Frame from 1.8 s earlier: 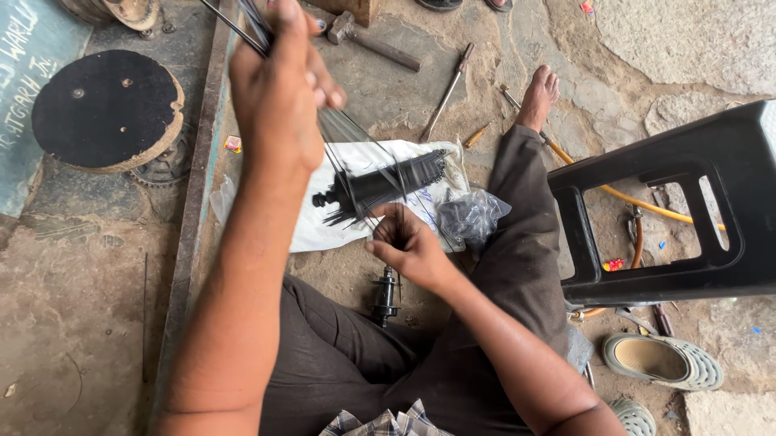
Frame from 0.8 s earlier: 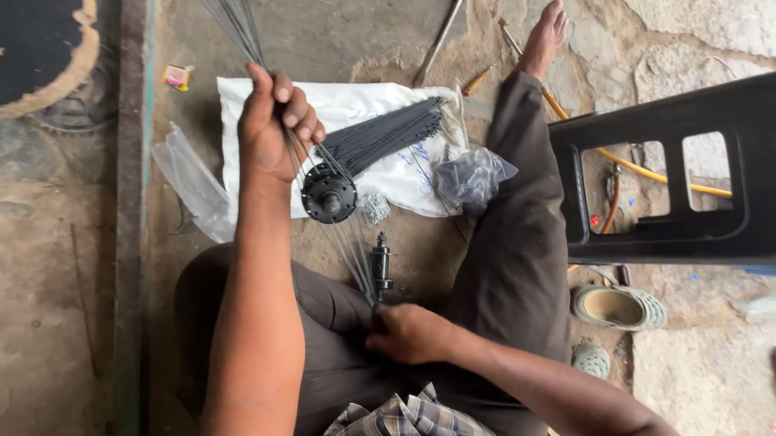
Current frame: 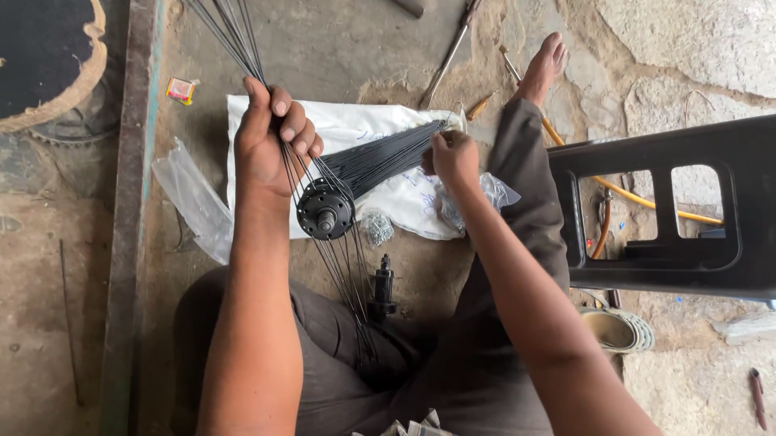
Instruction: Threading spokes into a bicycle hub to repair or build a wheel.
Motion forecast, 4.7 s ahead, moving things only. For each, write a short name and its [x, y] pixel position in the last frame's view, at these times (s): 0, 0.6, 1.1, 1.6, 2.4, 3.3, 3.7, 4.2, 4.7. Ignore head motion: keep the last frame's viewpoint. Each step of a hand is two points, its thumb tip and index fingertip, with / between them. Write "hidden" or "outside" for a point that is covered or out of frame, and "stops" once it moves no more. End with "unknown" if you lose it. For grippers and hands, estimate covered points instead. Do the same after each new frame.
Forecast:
black bicycle hub with threaded spokes: [325, 211] [336, 199] [345, 185] [348, 178] [351, 176] [350, 178] [357, 181] [357, 177] [361, 185]
small bunch of black spokes: hidden [417, 156] [574, 128] [526, 195] [512, 185] [512, 184] [507, 180] [520, 177] [467, 156]
left hand: [243, 84]/[278, 114] [250, 84]/[282, 109] [255, 74]/[289, 98] [253, 78]/[289, 98] [257, 78]/[293, 100] [256, 79]/[294, 100] [267, 78]/[303, 102] [259, 79]/[297, 99] [275, 75]/[309, 100]
right hand: [431, 138]/[428, 152] [414, 151]/[411, 154] [564, 118]/[569, 113] [501, 190]/[517, 188] [485, 182]/[503, 180] [474, 184]/[490, 175] [469, 183]/[481, 175] [483, 180]/[497, 172] [436, 170]/[438, 162]

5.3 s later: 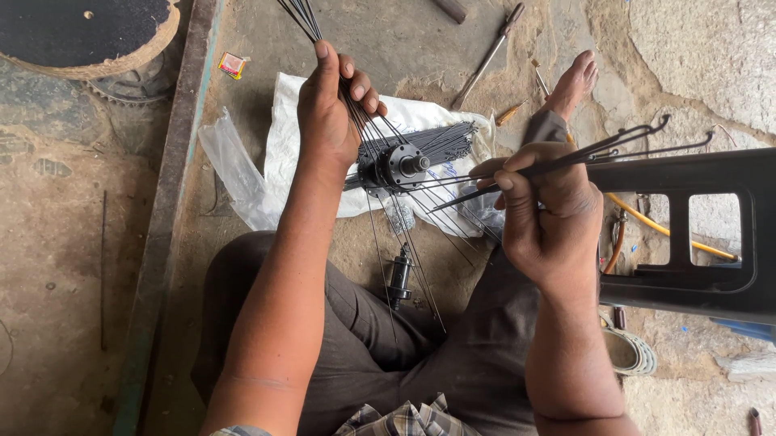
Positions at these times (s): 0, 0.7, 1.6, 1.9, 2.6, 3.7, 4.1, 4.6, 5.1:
black bicycle hub with threaded spokes: [395, 167] [397, 167] [387, 173] [388, 177] [387, 180] [386, 169] [389, 172] [389, 167] [390, 160]
small bunch of black spokes: [546, 167] [517, 168] [533, 201] [649, 190] [618, 191] [561, 199] [553, 172] [556, 171] [556, 190]
left hand: [317, 51]/[347, 78] [322, 50]/[351, 78] [317, 50]/[346, 77] [314, 49]/[345, 78] [311, 52]/[344, 79] [306, 52]/[340, 77] [315, 52]/[346, 81] [313, 51]/[342, 79] [298, 54]/[333, 76]
right hand: [505, 168]/[514, 166] [488, 171]/[492, 168] [509, 211]/[504, 218] [661, 187]/[659, 168] [632, 191]/[640, 166] [548, 195]/[545, 189] [591, 159]/[553, 172] [563, 155]/[542, 166] [551, 171]/[525, 180]

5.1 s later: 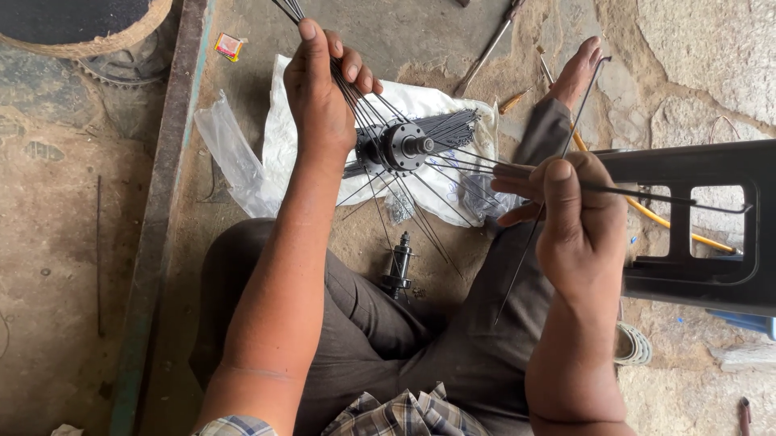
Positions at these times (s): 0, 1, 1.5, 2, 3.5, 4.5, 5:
small bunch of black spokes: [570, 184] [549, 201] [559, 195] [558, 188] [557, 189] [560, 186] [565, 189]
right hand: [566, 164]/[536, 173] [532, 179]/[510, 192] [542, 169]/[517, 184] stops

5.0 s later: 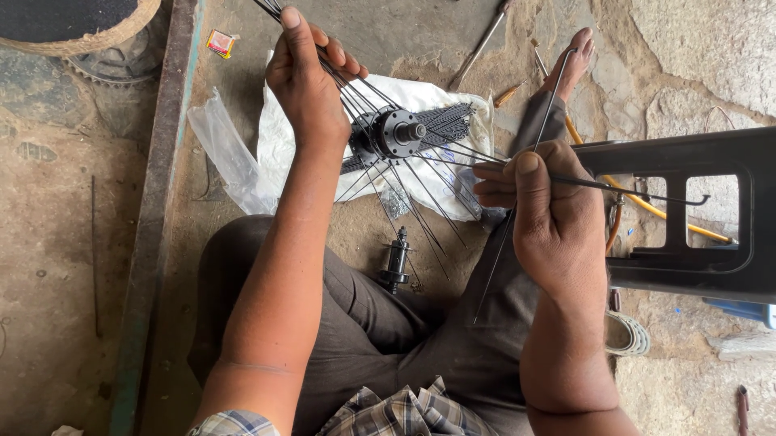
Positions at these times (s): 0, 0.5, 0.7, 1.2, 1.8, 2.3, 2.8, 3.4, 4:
black bicycle hub with threaded spokes: [388, 136] [386, 142] [383, 134] [382, 131] [387, 135] [378, 138] [381, 153] [382, 154] [384, 160]
small bunch of black spokes: [553, 177] [539, 151] [541, 162] [539, 147] [492, 120] [631, 152] [554, 169] [545, 160] [543, 152]
left hand: [287, 19]/[323, 49] [299, 18]/[331, 50] [286, 15]/[323, 45] [282, 13]/[319, 43] [289, 5]/[326, 35] [286, 3]/[319, 31] outside/[330, 29] [309, 1]/[328, 31] [309, 5]/[334, 36]
right hand: [530, 153]/[509, 170] [505, 133]/[490, 154] [513, 138]/[499, 157] [509, 129]/[497, 150] [447, 151]/[478, 81] [635, 144]/[620, 143] [599, 176]/[587, 153] [578, 156]/[565, 142] [572, 143]/[561, 128]

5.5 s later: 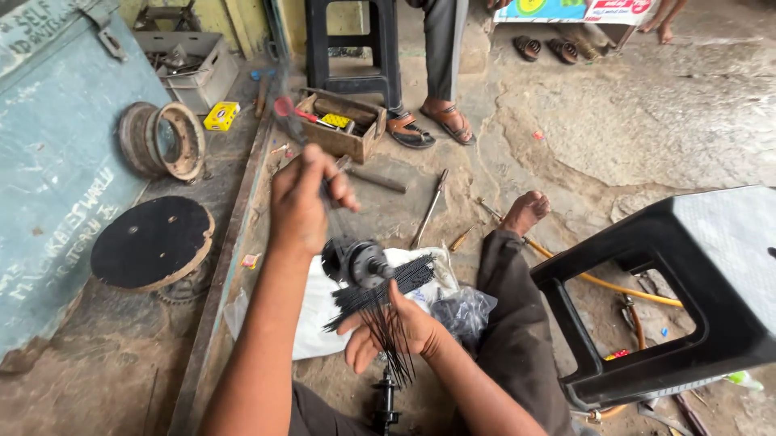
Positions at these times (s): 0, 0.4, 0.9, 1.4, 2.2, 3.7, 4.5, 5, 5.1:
black bicycle hub with threaded spokes: [356, 263] [339, 297] [332, 292] [330, 289] [327, 280] [329, 260] [329, 253] [333, 256] [333, 260]
small bunch of black spokes: hidden hidden hidden [428, 262] [445, 236] [429, 232] [418, 247] [412, 247] [403, 259]
left hand: [311, 152]/[329, 178] [274, 201]/[297, 219] [277, 212]/[301, 229] [272, 209]/[296, 226] [244, 202]/[270, 211] [242, 189]/[267, 198] [238, 185]/[268, 196] [243, 188]/[271, 198] [246, 189]/[273, 200]
right hand: [396, 281]/[342, 336] [378, 320]/[366, 336] [417, 261]/[417, 273] [415, 267]/[416, 277] [449, 235]/[444, 230] [418, 234]/[417, 232] [386, 264]/[383, 265] [380, 264]/[379, 265] [376, 269]/[374, 264]

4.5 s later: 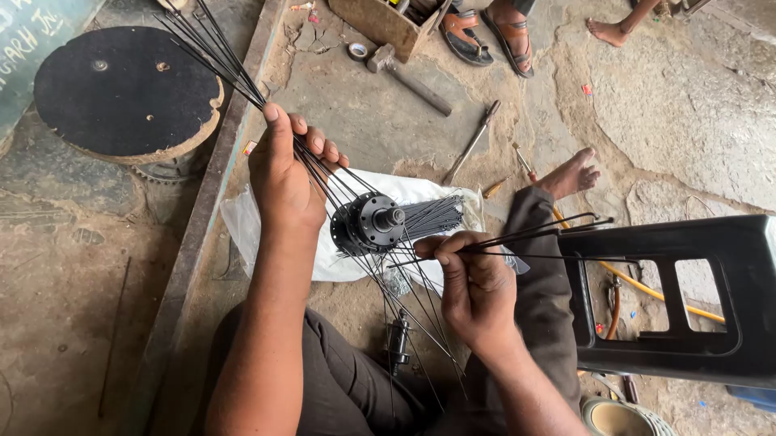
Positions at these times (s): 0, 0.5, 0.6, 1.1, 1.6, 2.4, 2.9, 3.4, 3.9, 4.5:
black bicycle hub with threaded spokes: [369, 224] [370, 226] [368, 231] [368, 223] [383, 220] [386, 217] stops
small bunch of black spokes: [491, 243] [484, 242] [466, 252] [560, 283] [518, 292] [479, 247] [517, 290] [504, 280] [520, 264] [503, 268]
left hand: [266, 111]/[300, 133] [269, 115]/[301, 136] [272, 117]/[303, 138] [273, 115]/[303, 136] [273, 125]/[308, 141] [282, 124]/[315, 142] [284, 126]/[321, 143] [287, 129]/[322, 145] [290, 128]/[324, 144] [297, 127]/[328, 141]
right hand: [444, 254]/[442, 256] [437, 254]/[437, 255] [427, 257]/[427, 251] [557, 282]/[561, 280] [472, 277]/[492, 274] [462, 269]/[458, 231] [475, 284]/[484, 273] [473, 273]/[480, 265] [498, 257]/[512, 237] [435, 250]/[429, 246]

